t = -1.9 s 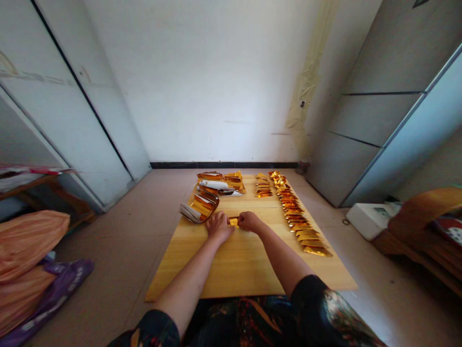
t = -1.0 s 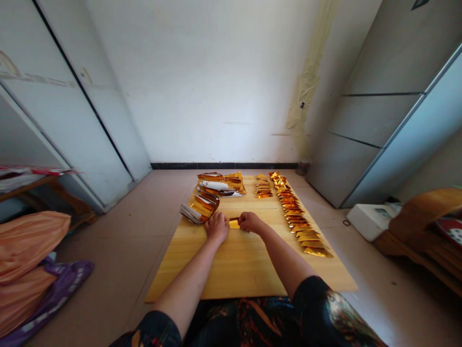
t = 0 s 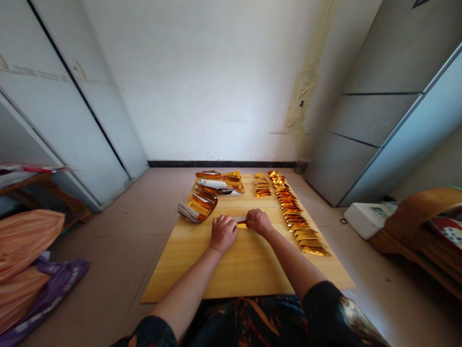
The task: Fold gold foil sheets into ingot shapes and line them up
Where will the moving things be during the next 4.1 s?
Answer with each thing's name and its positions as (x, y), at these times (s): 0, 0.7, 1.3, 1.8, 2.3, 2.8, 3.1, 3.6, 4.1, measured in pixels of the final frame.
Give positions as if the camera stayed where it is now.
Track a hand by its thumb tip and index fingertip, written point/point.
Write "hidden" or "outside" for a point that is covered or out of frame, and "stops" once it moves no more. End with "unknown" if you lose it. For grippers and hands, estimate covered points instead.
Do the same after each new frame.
left hand: (236, 227)/(237, 228) (238, 226)/(240, 220) (239, 230)/(240, 233) (240, 234)/(244, 232) (239, 236)/(244, 231) (237, 237)/(244, 231) (228, 229)/(230, 232) (238, 241)/(241, 230) (237, 241)/(240, 230)
right hand: (249, 222)/(247, 221) (245, 224)/(242, 217) (251, 220)/(247, 218) (252, 222)/(249, 220) (246, 227)/(246, 225) (250, 229)/(245, 228) (248, 231)/(246, 232) (250, 237)/(250, 234) (245, 240)/(242, 234)

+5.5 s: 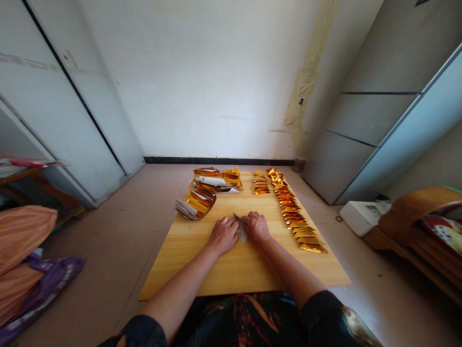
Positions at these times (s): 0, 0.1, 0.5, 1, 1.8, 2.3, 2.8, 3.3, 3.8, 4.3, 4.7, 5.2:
left hand: (239, 234)/(239, 228) (238, 234)/(238, 228) (235, 232)/(240, 225) (236, 234)/(239, 227) (239, 244)/(242, 232) (239, 236)/(243, 233) (241, 237)/(243, 234) (241, 236)/(243, 235) (240, 231)/(240, 232) stops
right hand: (246, 222)/(243, 222) (244, 224)/(241, 224) (240, 228)/(241, 225) (256, 234)/(253, 235) (249, 239)/(249, 237) (248, 243)/(248, 235) (245, 236)/(247, 232) (249, 237)/(248, 235) (248, 230)/(249, 233) stops

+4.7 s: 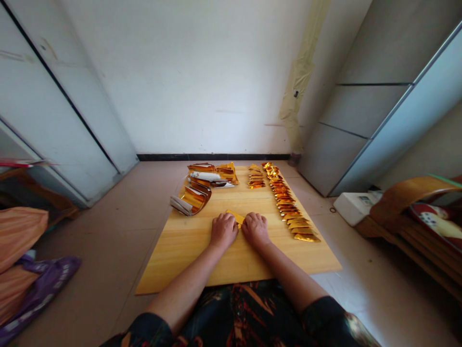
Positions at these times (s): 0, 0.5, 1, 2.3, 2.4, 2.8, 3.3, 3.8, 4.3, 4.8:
left hand: (235, 224)/(234, 225) (235, 224)/(234, 225) (235, 225)/(233, 225) (229, 229)/(234, 230) (228, 231)/(234, 231) (225, 236)/(234, 235) (226, 237)/(234, 234) (225, 239)/(235, 227) (225, 239)/(234, 231) (222, 238)/(234, 231)
right hand: (244, 223)/(245, 224) (244, 223)/(244, 224) (240, 224)/(245, 226) (239, 234)/(234, 235) stops

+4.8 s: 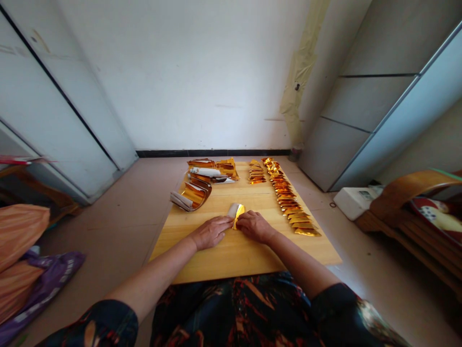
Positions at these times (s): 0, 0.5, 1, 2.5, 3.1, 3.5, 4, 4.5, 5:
left hand: (223, 233)/(235, 226) (222, 232)/(235, 226) (223, 232)/(235, 227) (233, 228)/(235, 229) (230, 229)/(235, 230) stops
right hand: (241, 227)/(237, 228) (241, 228)/(238, 229) (236, 221)/(237, 222) (243, 229)/(239, 230) (239, 225)/(237, 227) (237, 222)/(238, 224) stops

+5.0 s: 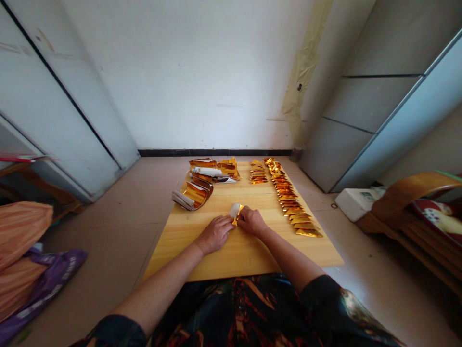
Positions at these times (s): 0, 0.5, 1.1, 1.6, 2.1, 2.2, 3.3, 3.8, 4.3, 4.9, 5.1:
right hand: (240, 219)/(240, 221) (241, 218)/(240, 219) (240, 221)/(239, 221) (245, 219)/(240, 220) (240, 223)/(240, 220) (241, 223)/(240, 220) (242, 220)/(239, 219) (240, 222)/(240, 224) (242, 232)/(239, 231) (241, 228)/(242, 232) (241, 228)/(242, 230)

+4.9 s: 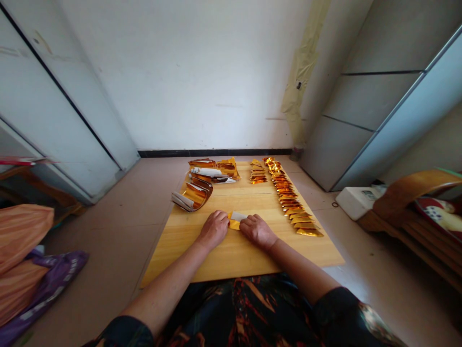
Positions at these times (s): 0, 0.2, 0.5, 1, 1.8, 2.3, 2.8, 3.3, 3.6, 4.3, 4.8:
left hand: (227, 222)/(229, 226) (228, 222)/(229, 226) (229, 225)/(231, 227) (230, 226)/(232, 227) (230, 229)/(236, 225) stops
right hand: (241, 229)/(242, 232) (241, 228)/(242, 231) (242, 226)/(242, 230) (239, 226)/(239, 230) (243, 221)/(243, 223) (241, 220)/(243, 221) (242, 219)/(243, 221) (242, 220)/(243, 221) (245, 219)/(244, 221) (244, 223)/(243, 220) (243, 224)/(243, 220)

